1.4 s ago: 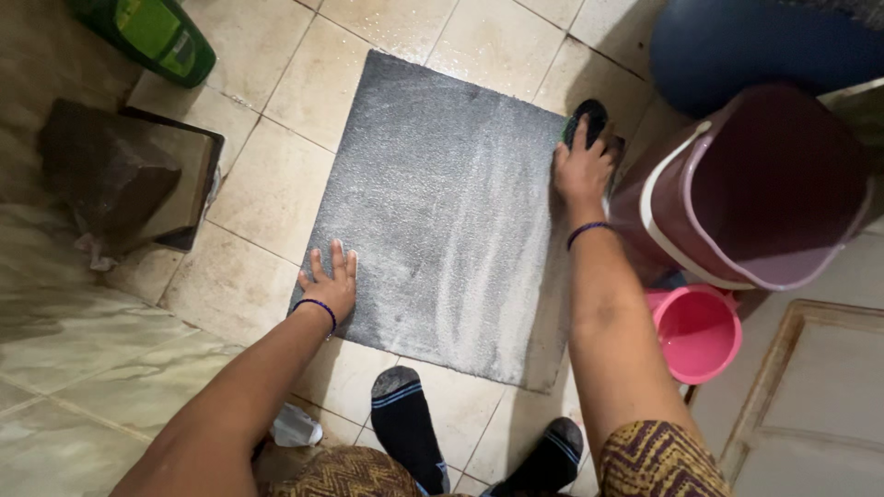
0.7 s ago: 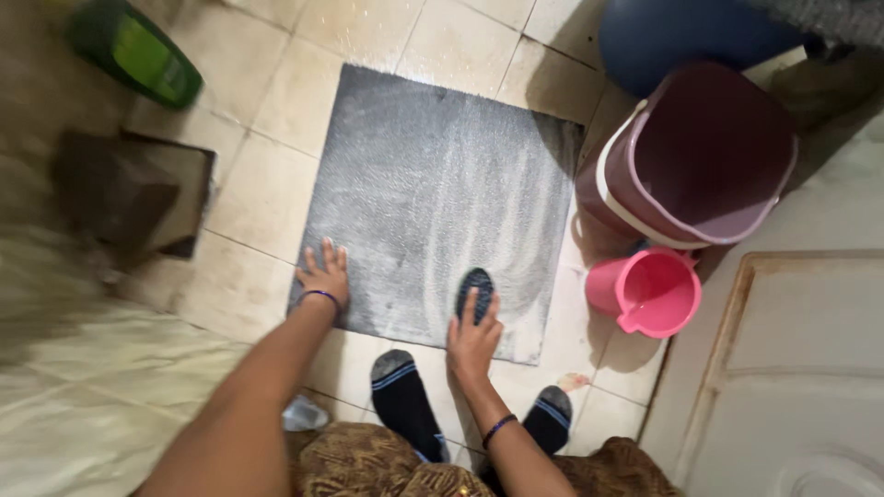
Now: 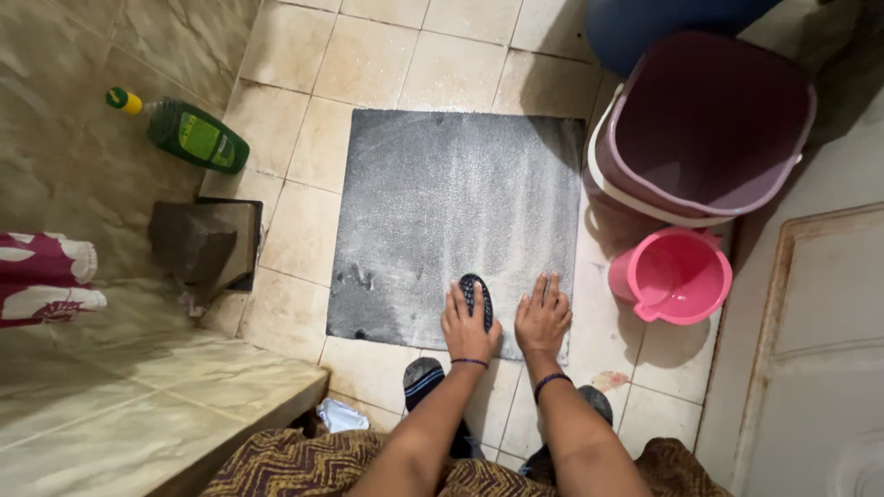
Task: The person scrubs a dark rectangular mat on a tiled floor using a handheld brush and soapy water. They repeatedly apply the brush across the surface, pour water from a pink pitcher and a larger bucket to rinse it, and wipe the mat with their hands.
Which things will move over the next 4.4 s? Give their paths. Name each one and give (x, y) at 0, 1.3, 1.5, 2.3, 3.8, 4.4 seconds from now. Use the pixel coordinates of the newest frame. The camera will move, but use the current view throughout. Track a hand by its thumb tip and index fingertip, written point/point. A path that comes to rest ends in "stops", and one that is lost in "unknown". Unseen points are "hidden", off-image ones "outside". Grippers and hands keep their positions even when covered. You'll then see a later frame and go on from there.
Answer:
black scrub brush with green bristles: (474, 302) (440, 150) (438, 133) (471, 194) (447, 149) (422, 228)
left hand: (494, 318)/(474, 282) (458, 162)/(431, 135) (457, 147)/(431, 118) (471, 215)/(480, 178) (452, 172)/(455, 136) (426, 248)/(429, 215)

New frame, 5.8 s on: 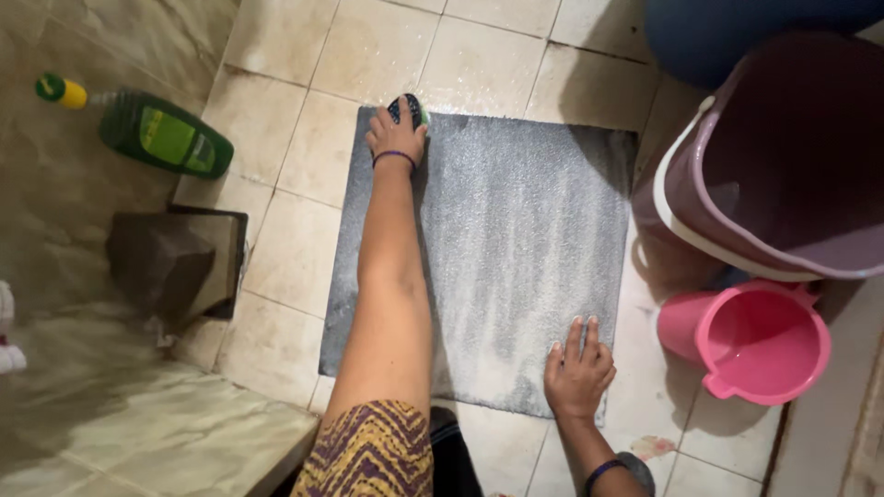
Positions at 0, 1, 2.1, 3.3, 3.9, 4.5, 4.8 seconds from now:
black scrub brush with green bristles: (405, 119) (367, 180) (362, 205) (392, 136) (518, 155) (512, 178) (592, 212)
left hand: (424, 130)/(401, 97) (390, 185)/(358, 159) (387, 201)/(352, 183) (407, 124)/(372, 119) (540, 166)/(523, 121) (527, 182)/(505, 149) (612, 232)/(596, 191)

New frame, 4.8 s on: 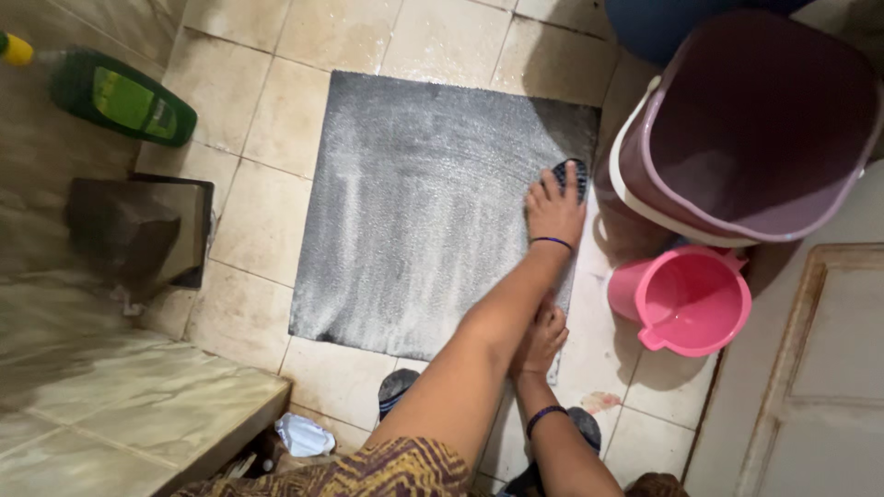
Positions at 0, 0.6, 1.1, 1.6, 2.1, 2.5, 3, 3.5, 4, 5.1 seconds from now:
black scrub brush with green bristles: (565, 184) (333, 185) (583, 231) (324, 198) (590, 249) (438, 150) (394, 173) (545, 231) (332, 228) (353, 259)
left hand: (583, 203)/(569, 163) (359, 181)/(320, 162) (595, 253)/(592, 213) (348, 200)/(315, 175) (595, 262)/(599, 240) (457, 166)/(428, 153) (419, 181)/(386, 155) (556, 241)/(548, 206) (358, 227)/(322, 207) (373, 256)/(339, 242)
right hand: (516, 315)/(537, 290) (518, 313)/(538, 288) (515, 308)/(532, 283) (516, 308)/(537, 284) (515, 308)/(535, 283) (518, 310)/(538, 285) (516, 309)/(536, 284) (529, 314)/(542, 296) (532, 316)/(543, 299) (512, 347)/(522, 322)

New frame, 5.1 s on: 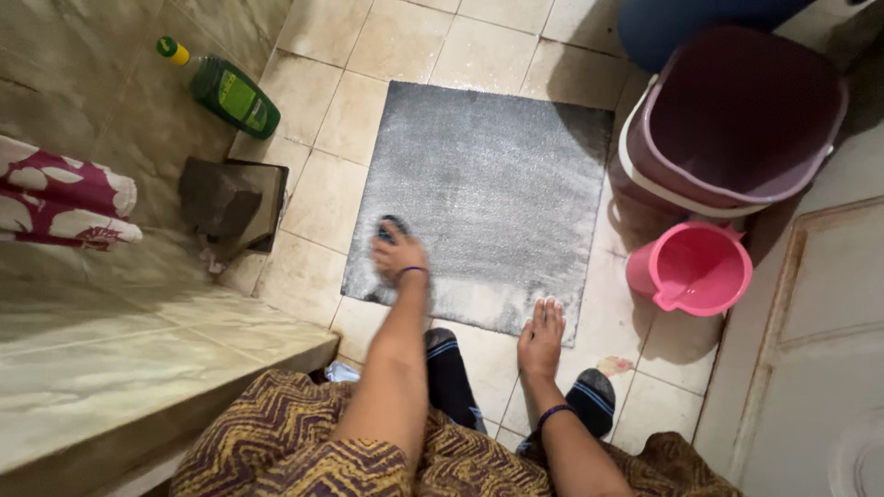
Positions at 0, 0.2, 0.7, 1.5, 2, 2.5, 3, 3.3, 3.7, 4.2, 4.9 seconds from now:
black scrub brush with green bristles: (392, 236) (503, 263) (450, 256) (547, 309) (448, 260) (417, 259) (573, 289) (374, 234) (423, 230) (535, 238) (464, 232)
left hand: (410, 236)/(382, 219) (517, 272)/(502, 245) (466, 269)/(442, 242) (570, 324)/(548, 293) (466, 270)/(443, 244) (437, 262)/(411, 243) (577, 307)/(582, 273) (394, 230)/(369, 224) (438, 224)/(410, 212) (546, 257)/(542, 221) (482, 243)/(458, 213)
right hand: (529, 323)/(540, 301) (590, 311)/(587, 302) (577, 315)/(574, 302) (592, 301)/(594, 307) (596, 297)/(594, 298) (592, 286)/(590, 287) (605, 296)/(601, 286) (578, 302)/(581, 296) (564, 312)/(577, 294) (558, 318)/(571, 290) (695, 302)/(693, 301)

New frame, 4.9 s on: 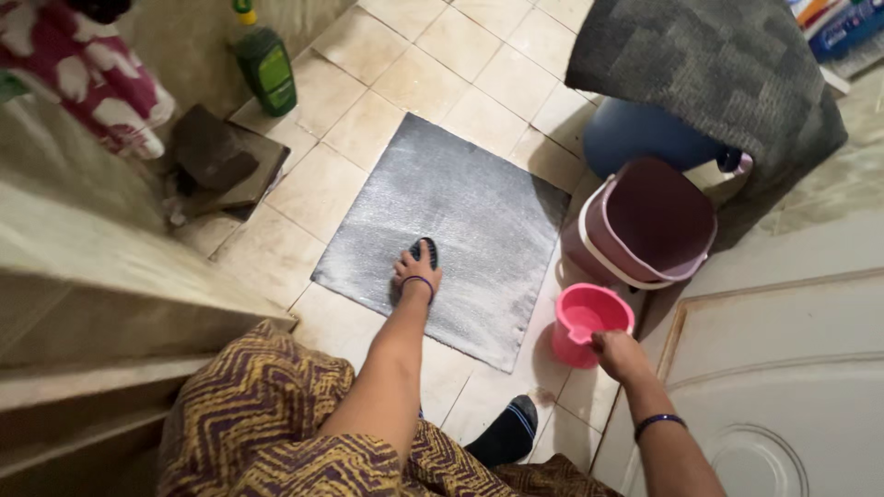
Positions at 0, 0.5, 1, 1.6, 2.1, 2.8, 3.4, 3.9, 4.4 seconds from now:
black scrub brush with green bristles: (424, 257) (458, 265) (461, 271) (451, 261) (453, 266) (458, 274) (460, 275) (458, 275) (442, 274)
pink plastic pitcher: (591, 323) (507, 324) (534, 364) (540, 346) (552, 329) (683, 193) (641, 221) (639, 214) (552, 268)
left hand: (438, 270)/(423, 240) (455, 240)/(463, 251) (456, 246)/(469, 259) (451, 238)/(454, 234) (463, 251)/(457, 236) (457, 297)/(467, 263) (460, 300)/(467, 266) (460, 299)/(468, 265) (449, 296)/(441, 255)
right hand: (598, 343)/(596, 343) (502, 318)/(515, 319) (511, 334)/(527, 330) (525, 326)/(534, 325) (535, 291)/(541, 296) (654, 218)/(653, 222) (608, 227)/(609, 228) (639, 229)/(641, 225) (559, 266)/(561, 261)

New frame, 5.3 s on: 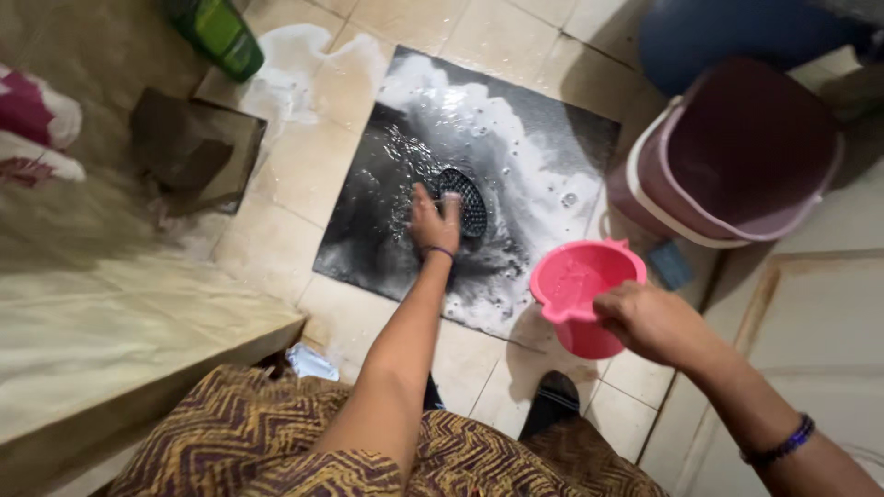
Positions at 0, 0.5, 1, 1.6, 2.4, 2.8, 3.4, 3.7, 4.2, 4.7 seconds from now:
black scrub brush with green bristles: (463, 203) (583, 281) (456, 211) (434, 207) stops
pink plastic pitcher: (588, 294) (711, 234) (666, 300) (597, 363) (604, 309) (598, 249) (577, 216) (576, 225) (555, 280) (527, 293)
left hand: (453, 201)/(420, 185) (581, 316)/(580, 262) (471, 248)/(470, 199) (547, 360)/(570, 327) (552, 299)/(578, 277) (594, 224)/(595, 186) (480, 105)/(458, 74) (438, 86)/(408, 56) (518, 291)/(530, 254) (454, 314)/(476, 283)
right hand: (604, 326)/(607, 319) (725, 274)/(720, 264) (687, 324)/(684, 318) (611, 377)/(610, 369) (612, 307)/(613, 301) (609, 234)/(612, 232) (583, 195)/(588, 195) (581, 211)/(583, 208) (558, 258)/(574, 259) (574, 260)/(560, 266)

